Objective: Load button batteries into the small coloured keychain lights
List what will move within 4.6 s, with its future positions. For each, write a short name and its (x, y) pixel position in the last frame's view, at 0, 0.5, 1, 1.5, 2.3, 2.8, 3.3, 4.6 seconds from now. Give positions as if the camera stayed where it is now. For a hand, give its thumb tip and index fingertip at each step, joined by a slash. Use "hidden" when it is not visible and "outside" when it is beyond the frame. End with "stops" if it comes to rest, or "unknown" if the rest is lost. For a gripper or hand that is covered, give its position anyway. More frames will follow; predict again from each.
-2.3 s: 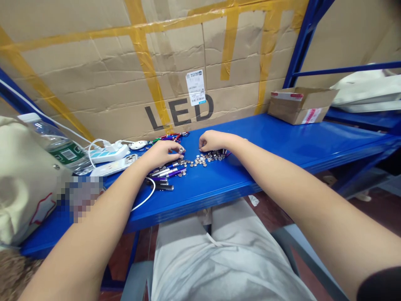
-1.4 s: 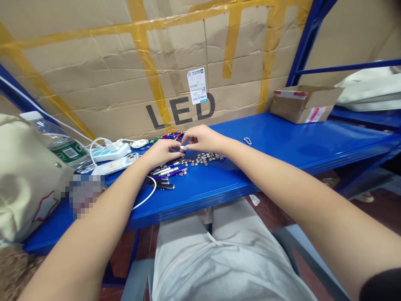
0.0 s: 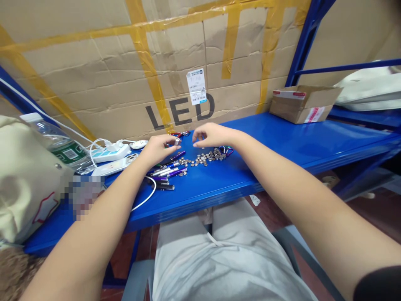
silver keychain light: (177, 141) (179, 144) (182, 146) stops
button battery: hidden (202, 147) (187, 141) (188, 138) hidden hidden hidden hidden
left hand: (181, 146)/(181, 144) (182, 149)/(181, 146) (185, 152)/(182, 152) (186, 152)/(184, 152) stops
right hand: (195, 144)/(193, 142) (203, 149)/(203, 148) (186, 141)/(188, 144) (189, 140)/(190, 141) (203, 153)/(202, 154) (203, 151)/(204, 151) (202, 151)/(201, 151) (200, 150)/(198, 149)

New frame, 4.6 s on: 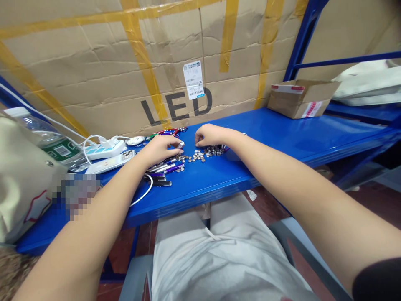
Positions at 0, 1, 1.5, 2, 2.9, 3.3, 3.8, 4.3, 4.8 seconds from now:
silver keychain light: (180, 145) (178, 144) (179, 144) (178, 144) (178, 142) (178, 141) (178, 142) (180, 137) (181, 132)
silver end cap with clip: hidden hidden hidden hidden (210, 135) (209, 143) (204, 145) (183, 131) (185, 130)
left hand: (184, 150)/(182, 150) (183, 149)/(182, 147) (183, 149)/(182, 148) (183, 150)/(181, 149) (183, 148)/(183, 147) (183, 146)/(183, 145) (183, 148)/(182, 147) (182, 139)/(185, 144) (182, 135)/(179, 137)
right hand: (198, 146)/(196, 145) (192, 154)/(189, 154) (193, 150)/(192, 150) (192, 148)/(191, 148) (209, 134)/(210, 134) (210, 146)/(213, 144) (206, 148)/(205, 148) (183, 131)/(184, 134) (185, 128)/(185, 132)

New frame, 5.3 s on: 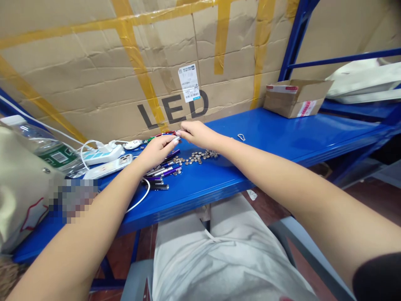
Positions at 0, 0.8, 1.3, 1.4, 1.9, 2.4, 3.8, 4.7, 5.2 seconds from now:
silver keychain light: (176, 139) (167, 138) (167, 139) (167, 137) (170, 137) (173, 135) hidden hidden hidden
green keychain light: hidden hidden hidden hidden hidden hidden (155, 142) (152, 149) (170, 147)
small metal carabiner clip: hidden (208, 138) (198, 136) (187, 135) (177, 138) (177, 132) hidden hidden hidden
left hand: (179, 141)/(182, 144) (169, 139)/(172, 139) (173, 141)/(173, 142) (173, 139)/(171, 143) (177, 138)/(174, 146) unknown
right hand: (178, 132)/(187, 135) (214, 139)/(211, 138) (200, 138)/(201, 139) (190, 137)/(191, 138) (178, 143)/(182, 141) (178, 136)/(183, 138) (186, 131)/(188, 133) (195, 153)/(188, 153) (192, 158)/(191, 159)

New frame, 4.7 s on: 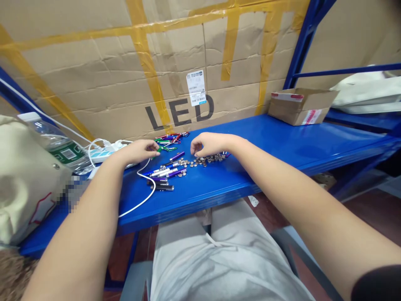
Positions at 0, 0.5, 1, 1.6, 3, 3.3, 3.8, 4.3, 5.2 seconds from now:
green keychain light: (158, 150) (175, 149) (179, 149) (178, 150) (180, 150) (180, 150) (178, 147) stops
button battery: hidden (193, 159) (180, 144) hidden hidden hidden hidden hidden hidden
button battery: hidden hidden hidden hidden (190, 154) (182, 147) hidden hidden hidden
left hand: (162, 155)/(160, 153) (179, 155)/(176, 150) (183, 156)/(182, 152) (182, 155)/(182, 150) (181, 154)/(182, 151) (182, 154)/(183, 151) (179, 150)/(182, 147) stops
right hand: (200, 155)/(193, 155) (197, 161)/(195, 161) (182, 143)/(182, 143) (183, 146)/(181, 146) (194, 154)/(191, 155) (185, 145)/(184, 147) (188, 141)/(182, 141) (190, 162)/(188, 162) (191, 157)/(188, 158)

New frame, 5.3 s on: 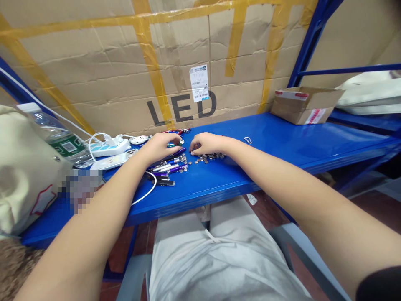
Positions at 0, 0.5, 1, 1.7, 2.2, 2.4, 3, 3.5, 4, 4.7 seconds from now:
green keychain light: (180, 143) (181, 143) (180, 144) (180, 142) (180, 142) (180, 142) (180, 143) (180, 143) (181, 143) (186, 135)
green light's end cap: hidden hidden hidden hidden (225, 140) (224, 140) (213, 147) (212, 150) (205, 141) (188, 132)
button battery: hidden (196, 151) (184, 141) hidden hidden hidden hidden hidden hidden hidden
left hand: (181, 148)/(182, 144) (181, 148)/(181, 145) (182, 148)/(184, 145) (181, 147)/(182, 144) (180, 148)/(181, 144) (180, 147)/(181, 143) (180, 148)/(181, 144) (180, 148)/(181, 145) (181, 149)/(182, 145) (189, 138)/(188, 140)
right hand: (194, 153)/(190, 154) (197, 153)/(195, 153) (186, 141)/(184, 140) (202, 138)/(201, 135) (226, 142)/(227, 140) (224, 142)/(225, 140) (214, 150)/(213, 149) (212, 153)/(214, 151) (205, 145)/(205, 146) (188, 130)/(190, 132)

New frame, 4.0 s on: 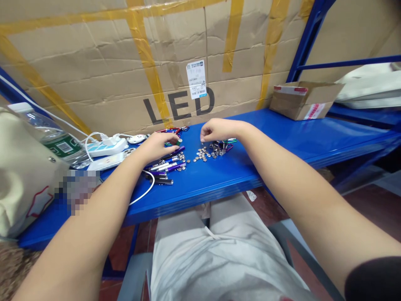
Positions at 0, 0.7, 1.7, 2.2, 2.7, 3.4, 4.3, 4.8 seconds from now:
green keychain light: (179, 141) (183, 133) (182, 138) (181, 140) (182, 134) stops
green light's end cap: (203, 139) (185, 129) (186, 134) (186, 139) (185, 132) stops
left hand: (179, 147)/(180, 143) (187, 136)/(186, 138) (181, 142)/(184, 138) (182, 143)/(185, 140) (180, 136)/(182, 133) (181, 135)/(183, 131) stops
right hand: (203, 143)/(203, 143) (186, 127)/(188, 130) (189, 134)/(187, 134) (186, 139)/(192, 145) (185, 131)/(188, 141) (185, 122)/(191, 139) (183, 129)/(188, 137) (184, 126)/(190, 137)

